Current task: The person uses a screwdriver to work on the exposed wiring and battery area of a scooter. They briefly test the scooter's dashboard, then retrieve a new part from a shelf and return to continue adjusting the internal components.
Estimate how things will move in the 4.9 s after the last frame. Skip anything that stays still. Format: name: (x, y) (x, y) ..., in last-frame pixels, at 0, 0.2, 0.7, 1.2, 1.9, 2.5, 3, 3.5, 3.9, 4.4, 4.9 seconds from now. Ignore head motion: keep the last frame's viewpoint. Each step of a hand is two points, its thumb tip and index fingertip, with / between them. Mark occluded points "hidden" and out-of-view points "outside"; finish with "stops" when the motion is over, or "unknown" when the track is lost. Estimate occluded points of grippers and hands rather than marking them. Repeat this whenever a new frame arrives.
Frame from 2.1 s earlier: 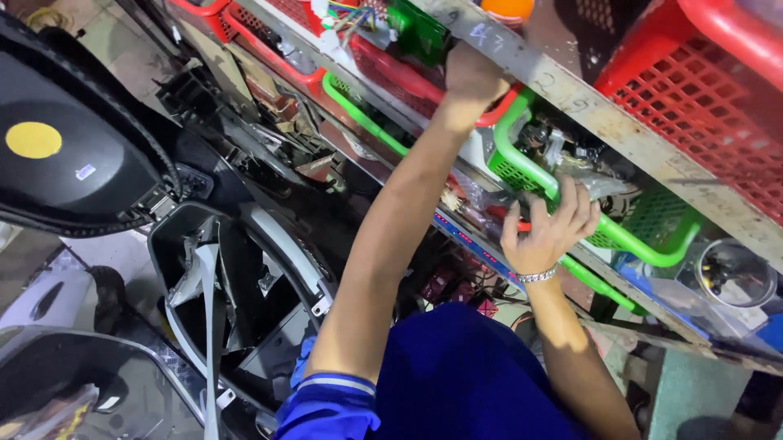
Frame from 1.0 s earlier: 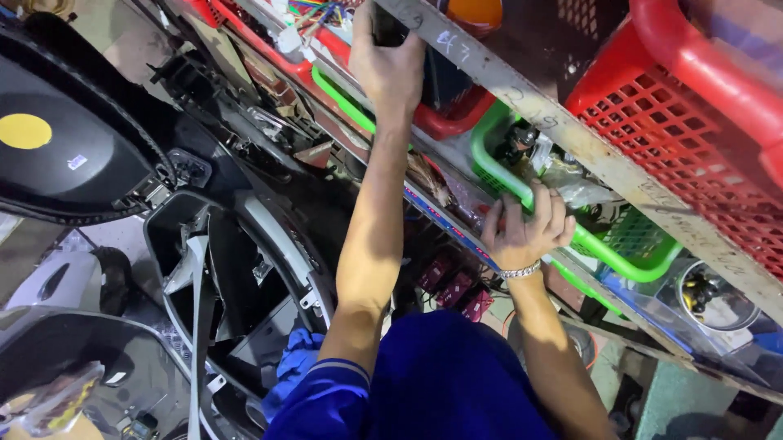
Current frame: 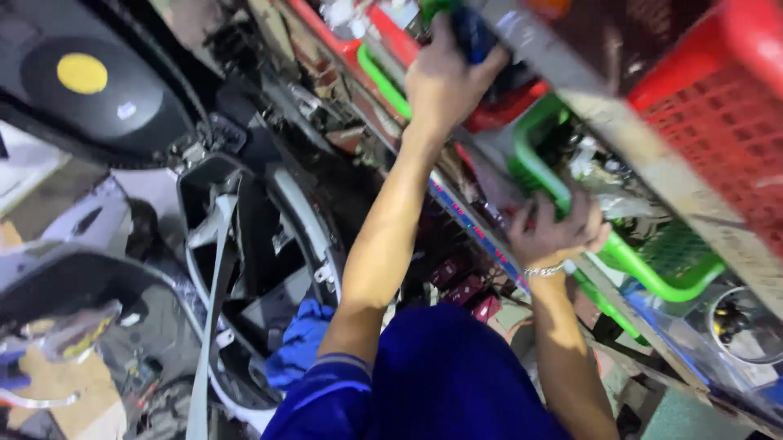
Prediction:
black and blue cardboard box: (480, 46) (480, 38) (399, 232) (416, 369) outside outside outside outside outside outside outside
left hand: (500, 46)/(456, 33) (475, 22)/(456, 25) (338, 267)/(342, 256) outside/(349, 426) outside outside outside outside outside outside outside
right hand: (534, 201)/(537, 198) (539, 198)/(544, 196) (523, 252)/(524, 219) (460, 324)/(444, 285) outside outside outside outside outside outside outside

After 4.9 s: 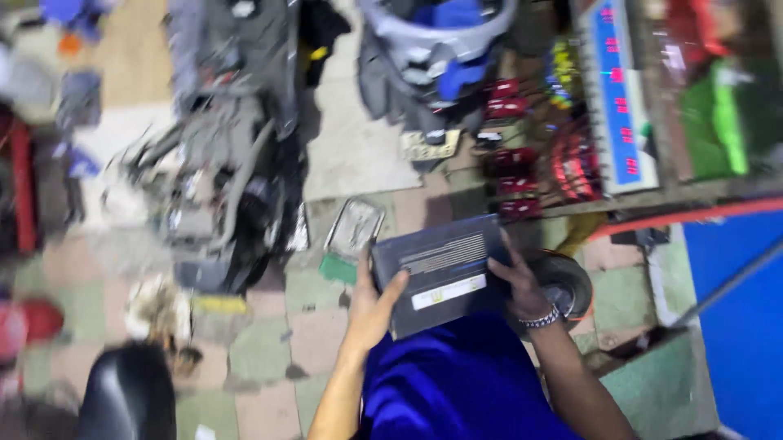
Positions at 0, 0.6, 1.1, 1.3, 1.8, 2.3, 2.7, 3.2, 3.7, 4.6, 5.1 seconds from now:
black and blue cardboard box: (443, 275) (605, 43) outside outside hidden hidden hidden hidden hidden hidden hidden
green printed carton: hidden hidden hidden hidden outside outside outside outside outside (606, 13) (573, 34)
left hand: (411, 269)/(370, 237) (559, 36)/(531, 37) outside outside outside outside outside outside outside outside outside
right hand: (497, 260)/(497, 232) (651, 135)/(662, 109) outside outside outside outside outside outside outside (601, 11)/(600, 10) (604, 28)/(584, 40)

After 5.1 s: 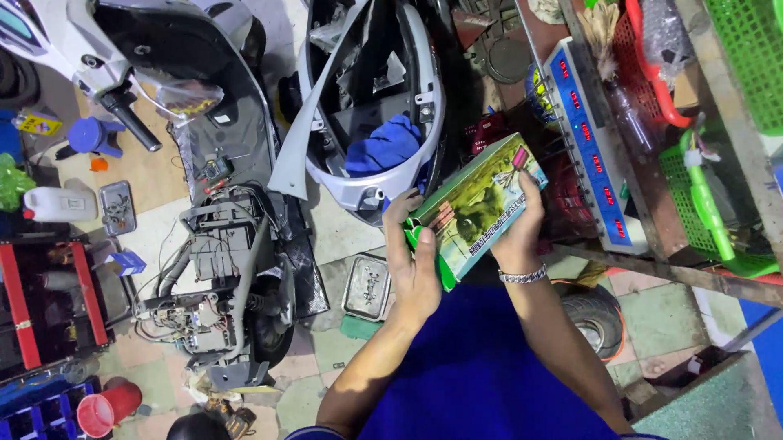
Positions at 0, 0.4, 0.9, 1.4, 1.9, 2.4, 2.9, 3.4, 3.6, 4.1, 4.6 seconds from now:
green printed carton: (475, 210) (456, 214) (481, 195) outside hidden hidden hidden hidden hidden hidden hidden
left hand: (424, 230)/(418, 196) (377, 239)/(384, 212) (413, 212)/(399, 186) outside (479, 191)/(479, 187) (350, 370)/(352, 362) outside outside outside outside (21, 370)/(36, 364)
right hand: (523, 168)/(514, 163) (512, 174)/(512, 161) (538, 169)/(569, 155) (670, 37)/(675, 1) (537, 115)/(528, 111) (371, 336)/(368, 323) outside outside outside (106, 417)/(121, 405) (221, 326)/(227, 322)

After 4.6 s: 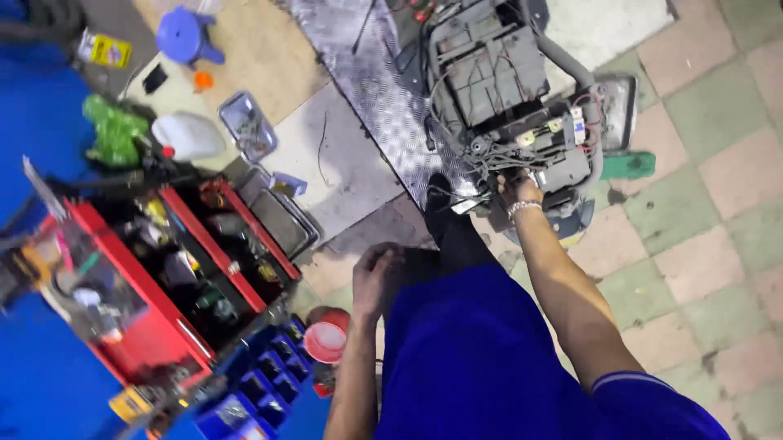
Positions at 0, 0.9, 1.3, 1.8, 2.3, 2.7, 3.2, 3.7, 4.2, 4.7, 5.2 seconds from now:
left hand: (391, 252)/(395, 246) (342, 143)/(346, 146) (387, 189)/(387, 188) (408, 196)/(404, 194) (421, 206)/(417, 202) (424, 205)/(419, 201) (383, 206)/(384, 203) (378, 206)/(380, 203) (392, 172)/(389, 171) (380, 81)/(383, 84) (380, 40)/(376, 43)
right hand: (520, 175)/(513, 173) (467, 195)/(489, 195) (442, 203)/(482, 190) (439, 207)/(478, 190) (454, 199)/(472, 195) (496, 188)/(508, 184) (553, 178)/(576, 159) (555, 172)/(581, 156) (487, 162)/(512, 153) (396, 106)/(401, 106) (379, 86)/(386, 82)

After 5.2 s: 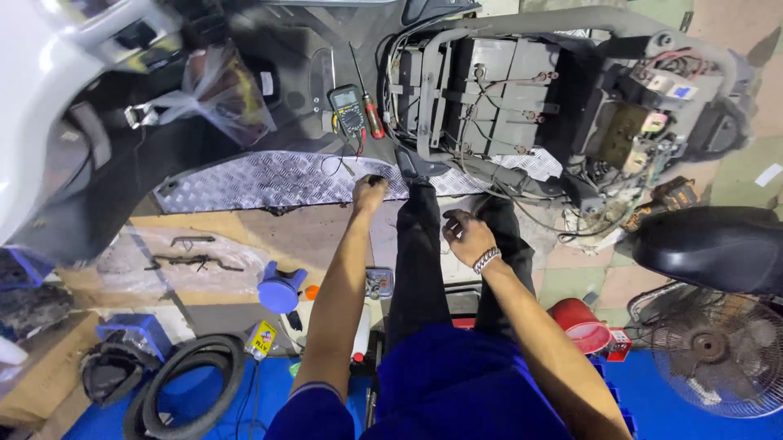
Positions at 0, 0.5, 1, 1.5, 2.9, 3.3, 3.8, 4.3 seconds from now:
red-handled screwdriver: (371, 110) (374, 107) (479, 228) (714, 248) hidden hidden outside hidden
left hand: (387, 179)/(384, 179) (394, 136)/(389, 132) (491, 272)/(492, 265) (674, 190)/(666, 196) (708, 134)/(700, 145) (710, 160)/(696, 165) (709, 153)/(699, 148) (737, 158)/(732, 153)
right hand: (447, 230)/(445, 217) (448, 241)/(447, 230) (470, 234)/(469, 224) (698, 257)/(698, 242) (716, 197)/(715, 201) (730, 167)/(725, 152) (766, 169)/outside (774, 172)/(774, 141)

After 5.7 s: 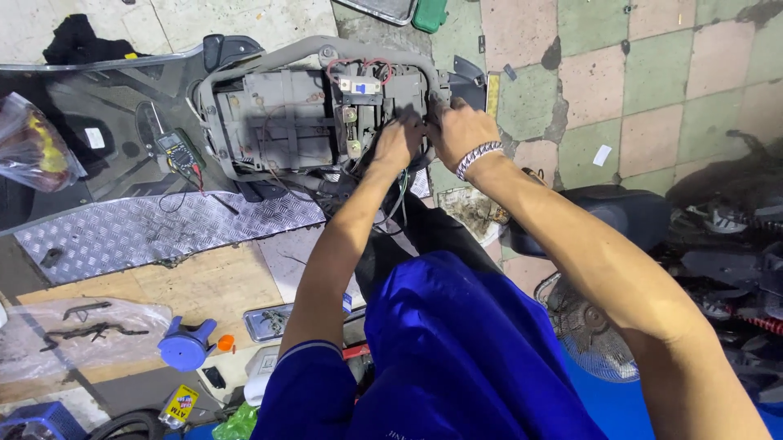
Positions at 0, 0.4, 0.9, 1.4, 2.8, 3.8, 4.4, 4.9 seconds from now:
red-handled screwdriver: hidden (453, 138) (474, 142) (453, 152) hidden (416, 135) (418, 133) hidden
left hand: (421, 136)/(419, 137) (418, 137)/(415, 138) (424, 157)/(420, 153) (423, 143)/(427, 157) (420, 139)/(411, 136) (415, 136)/(409, 135) (416, 142)/(415, 135) (411, 132)/(408, 128)
right hand: (433, 131)/(440, 121) (456, 138)/(465, 131) (477, 141)/(487, 136) (457, 155)/(465, 146) (430, 145)/(418, 123) (425, 150)/(431, 120) (421, 148)/(420, 114) (440, 148)/(424, 142)

